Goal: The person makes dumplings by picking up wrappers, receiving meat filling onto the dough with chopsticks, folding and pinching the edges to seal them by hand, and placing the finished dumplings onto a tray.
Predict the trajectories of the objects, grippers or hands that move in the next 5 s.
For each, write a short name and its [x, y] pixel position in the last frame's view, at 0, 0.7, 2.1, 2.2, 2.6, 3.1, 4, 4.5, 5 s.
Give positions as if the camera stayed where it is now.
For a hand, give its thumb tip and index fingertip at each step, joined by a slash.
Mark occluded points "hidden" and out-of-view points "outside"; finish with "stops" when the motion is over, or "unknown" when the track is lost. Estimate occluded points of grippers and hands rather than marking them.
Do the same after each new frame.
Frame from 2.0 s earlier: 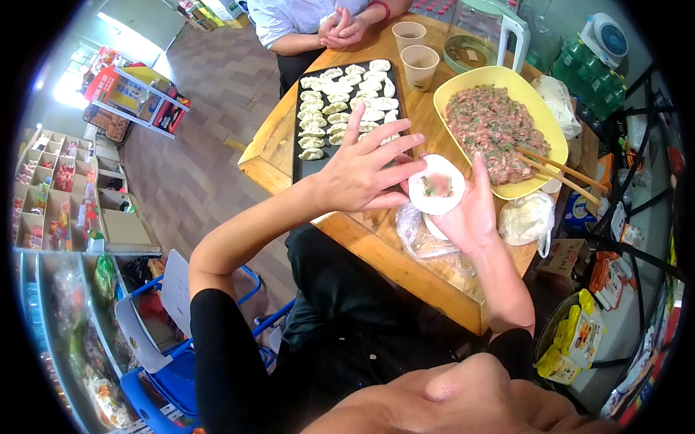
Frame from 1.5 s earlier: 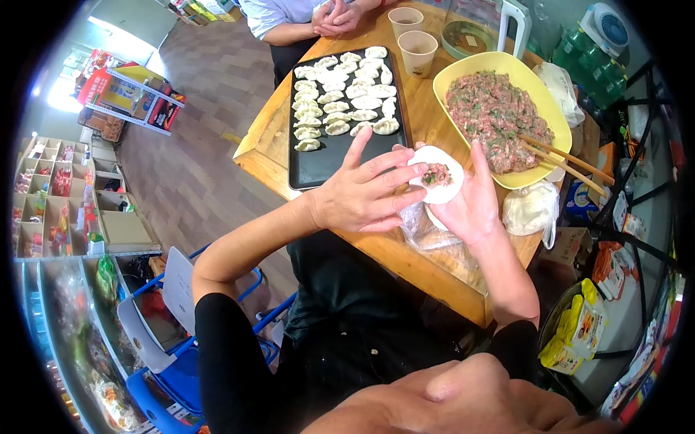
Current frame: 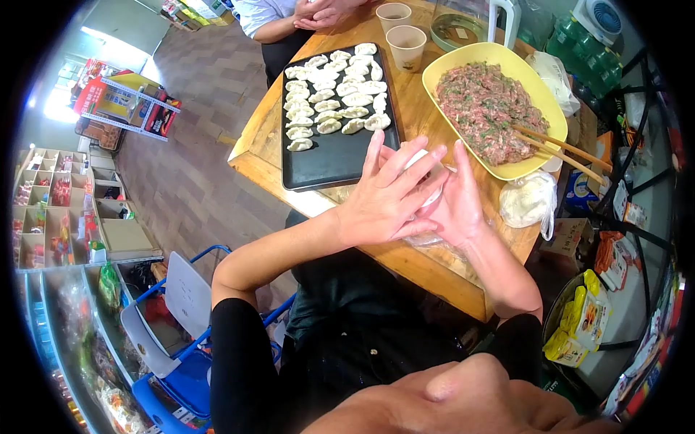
meat-filled dumpling: [424, 176] [422, 180] [408, 191] [409, 191] [407, 191] [402, 191] [387, 176] [384, 178] [369, 172]
left hand: [432, 227]/[443, 180] [394, 199]/[397, 200] [398, 185]/[397, 176] [397, 186]/[396, 178] [392, 185]/[391, 178] [390, 186]/[388, 177] [385, 188]/[383, 171] [376, 185]/[375, 168] [361, 177]/[361, 167]
right hand: [461, 140]/[400, 144] [452, 139]/[400, 147] [401, 211]/[384, 172] [400, 213]/[383, 173] [400, 213]/[392, 159] [389, 210]/[383, 162] [400, 182]/[397, 170] [401, 183]/[400, 171] [395, 187]/[397, 159]

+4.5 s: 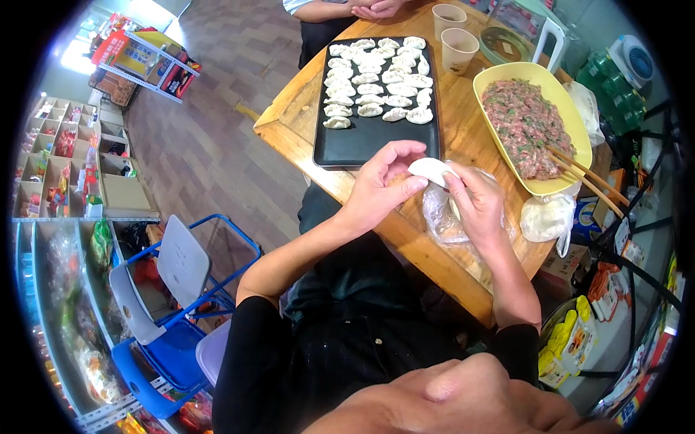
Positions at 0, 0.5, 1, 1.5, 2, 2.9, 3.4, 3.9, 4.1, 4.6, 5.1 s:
meat-filled dumpling: [431, 170] [416, 162] [416, 169] [414, 177] [423, 179] [423, 184] [422, 179] [420, 185] [418, 181] [424, 186] [425, 190]
left hand: [424, 176]/[424, 159] [407, 165]/[407, 155] [417, 172]/[415, 163] [423, 180]/[422, 175] [428, 185]/[429, 181] [425, 189]/[428, 180] [427, 186]/[426, 181] [419, 183]/[420, 176] [422, 186]/[421, 180] [418, 184]/[418, 177] [423, 187]/[422, 183]
right hand: [445, 178]/[446, 167] [438, 181]/[445, 154] [441, 181]/[453, 145] [436, 185]/[450, 148] [437, 186]/[456, 150] [434, 191]/[453, 157] [429, 196]/[448, 162] [432, 192]/[450, 156] [426, 196]/[443, 161] [433, 191]/[451, 157] [430, 196]/[450, 160]

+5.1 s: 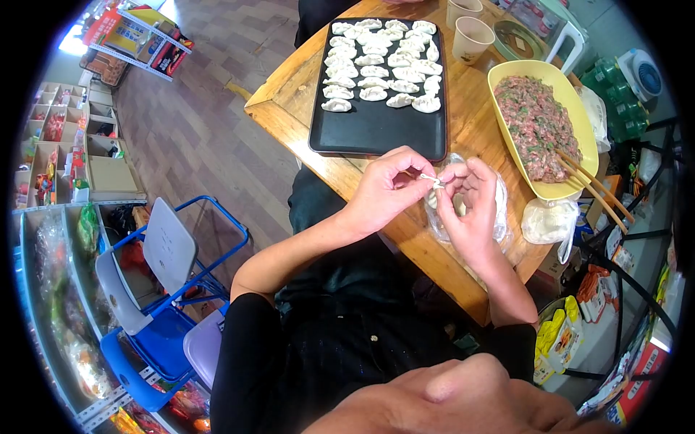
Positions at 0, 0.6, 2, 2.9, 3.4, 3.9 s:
meat-filled dumpling: [433, 187] [432, 192] [439, 184] [433, 181] [367, 132] [374, 109]
left hand: [431, 183]/[430, 178] [425, 188]/[428, 180] [435, 186]/[439, 170] [433, 188]/[441, 168] [374, 144]/[381, 128] [376, 115]/[381, 106]
right hand: [437, 192]/[464, 158] [438, 193]/[459, 165] [444, 188]/[458, 169] [442, 187]/[448, 173] [448, 201]/[449, 187] [447, 208]/[444, 194]

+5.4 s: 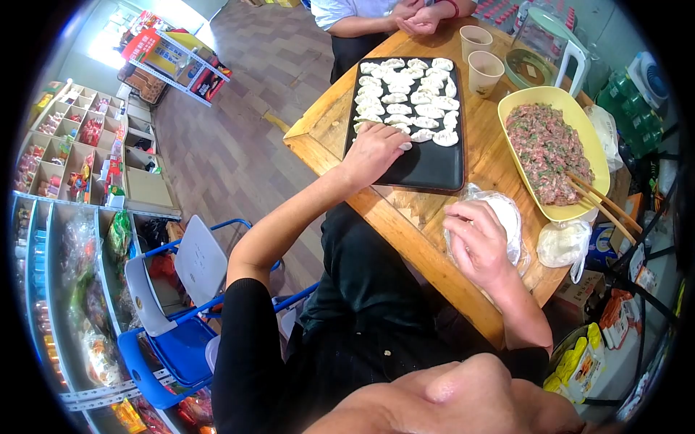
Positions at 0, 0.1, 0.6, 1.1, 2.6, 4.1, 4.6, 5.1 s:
round white dumpling wrapper: [498, 219] [498, 219] [498, 219] [498, 219] [497, 224] [496, 215] [445, 208] [404, 276]
left hand: [401, 151]/[408, 141] [402, 151]/[407, 140] [469, 229]/[474, 224] [482, 254]/[492, 241] [478, 250]/[483, 242] [482, 197]/[485, 196] [437, 197]/[444, 194] [375, 281]/[387, 280]
right hand: [453, 234]/[448, 222] [445, 245]/[442, 237] [400, 308]/[421, 305] [403, 309]/[425, 308] [402, 303]/[421, 301] [418, 273]/[431, 273] [466, 210]/[460, 220] [391, 296]/[397, 297]

